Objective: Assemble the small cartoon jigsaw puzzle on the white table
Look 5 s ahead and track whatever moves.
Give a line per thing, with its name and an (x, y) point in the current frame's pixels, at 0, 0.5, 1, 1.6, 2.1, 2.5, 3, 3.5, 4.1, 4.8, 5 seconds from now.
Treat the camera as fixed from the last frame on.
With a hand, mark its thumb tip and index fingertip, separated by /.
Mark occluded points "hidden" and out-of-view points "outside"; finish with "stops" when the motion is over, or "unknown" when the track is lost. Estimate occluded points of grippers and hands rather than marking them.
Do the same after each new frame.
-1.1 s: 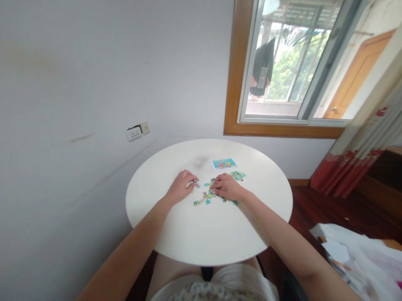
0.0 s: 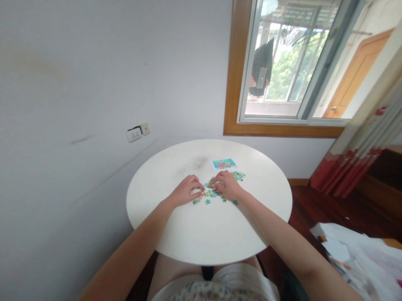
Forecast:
green puzzle piece with dark red tip: hidden hidden (203, 188) (221, 175) (241, 178) stops
teal patterned puzzle piece: hidden hidden hidden hidden hidden hidden (205, 186) (207, 183) (241, 173) (240, 175) hidden
left hand: (204, 193)/(205, 191) (200, 185)/(201, 187) (202, 187)/(201, 191) (200, 188)/(198, 189) (200, 190)/(198, 190) (200, 187)/(202, 188) (196, 183)/(199, 184) (197, 185)/(200, 186) (203, 191)/(208, 188) (201, 193)/(207, 193) (203, 193)/(209, 192)
right hand: (214, 186)/(212, 185) (208, 196)/(204, 194) (205, 196)/(205, 193) (223, 176)/(221, 177) (240, 168)/(239, 169) (206, 189)/(204, 187) (206, 191)/(205, 190) (211, 185)/(209, 186) (240, 171)/(242, 174) (214, 194)/(208, 194) (218, 188)/(211, 188)

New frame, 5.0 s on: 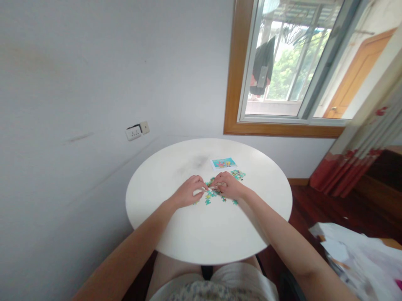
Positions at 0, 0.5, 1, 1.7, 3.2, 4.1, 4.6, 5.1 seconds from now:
teal patterned puzzle piece: hidden hidden hidden hidden (214, 192) (239, 174) hidden hidden
left hand: (202, 193)/(209, 191) (200, 192)/(203, 196) (203, 193)/(215, 190) (201, 193)/(211, 191) (199, 185)/(207, 184) stops
right hand: (217, 187)/(210, 188) (220, 195)/(217, 193) (222, 187)/(219, 188) unknown

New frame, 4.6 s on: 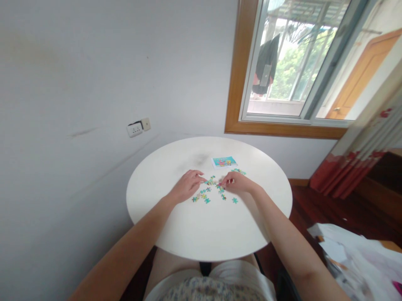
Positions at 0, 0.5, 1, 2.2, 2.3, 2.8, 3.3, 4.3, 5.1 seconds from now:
right hand: (228, 185)/(221, 185) (228, 187)/(222, 187) (224, 182)/(223, 186) (224, 183)/(219, 182) (222, 184)/(219, 183) (224, 180)/(224, 183) (227, 177)/(224, 178) (228, 176)/(228, 179) (231, 176)/(227, 176)

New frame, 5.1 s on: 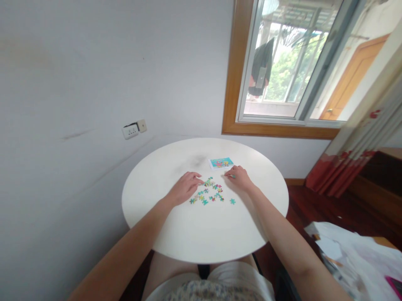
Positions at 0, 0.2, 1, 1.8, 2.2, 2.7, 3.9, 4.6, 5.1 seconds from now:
left hand: (197, 184)/(205, 184) (197, 184)/(204, 185) (197, 185)/(205, 186) (190, 181)/(195, 178) (187, 179)/(189, 175) (187, 178)/(189, 174) (182, 178)/(187, 174) (180, 189)/(185, 186) (181, 189)/(183, 190)
right hand: (229, 177)/(225, 177) (226, 184)/(221, 185) (224, 193)/(222, 192) (220, 187)/(217, 189) (210, 191)/(204, 190) (199, 201)/(196, 198) (202, 196)/(197, 196) (201, 192)/(194, 191) (182, 198)/(183, 195)

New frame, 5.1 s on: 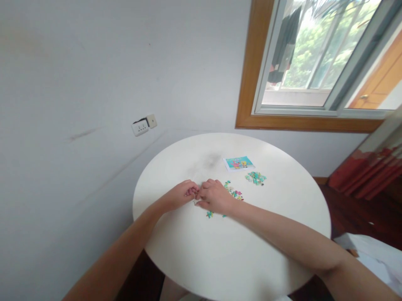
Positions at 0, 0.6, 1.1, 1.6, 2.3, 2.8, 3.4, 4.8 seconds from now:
teal and pink puzzle piece: hidden hidden hidden hidden (202, 191) (203, 188) (215, 170) (201, 184)
left hand: (195, 195)/(197, 195) (195, 196)/(197, 195) (194, 196)/(197, 196) (195, 196)/(196, 198) (197, 195)/(203, 195) (198, 189)/(200, 196) (212, 172)/(211, 180) (202, 180)/(201, 180)
right hand: (197, 205)/(198, 201) (201, 196)/(199, 197) (201, 200)/(200, 201) (199, 201)/(201, 202) (205, 190)/(203, 192) (206, 182)/(206, 187) (222, 164)/(222, 170) (212, 181)/(209, 182)

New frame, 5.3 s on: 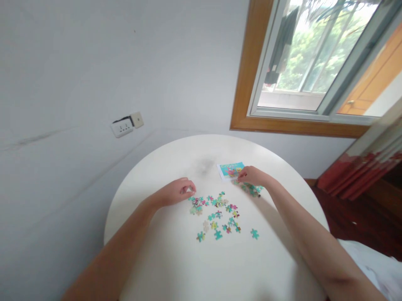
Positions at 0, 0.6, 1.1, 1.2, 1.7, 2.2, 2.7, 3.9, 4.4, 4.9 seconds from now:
puzzle piece with black and pink spot: (197, 203) (197, 203) (197, 203) (197, 203) (197, 203) (197, 203) (200, 202) (236, 184) stops
left hand: (194, 193)/(193, 193) (194, 195)/(194, 195) (194, 204)/(195, 198) (194, 203)/(195, 199) (193, 197)/(190, 197) stops
right hand: (236, 182)/(240, 183) (232, 177)/(232, 182) (203, 203)/(197, 200) (203, 204)/(197, 201) (200, 205)/(197, 201) (199, 205)/(195, 201) (201, 201)/(199, 202) (201, 206)/(196, 205) (195, 217)/(193, 210) (196, 217)/(193, 213)

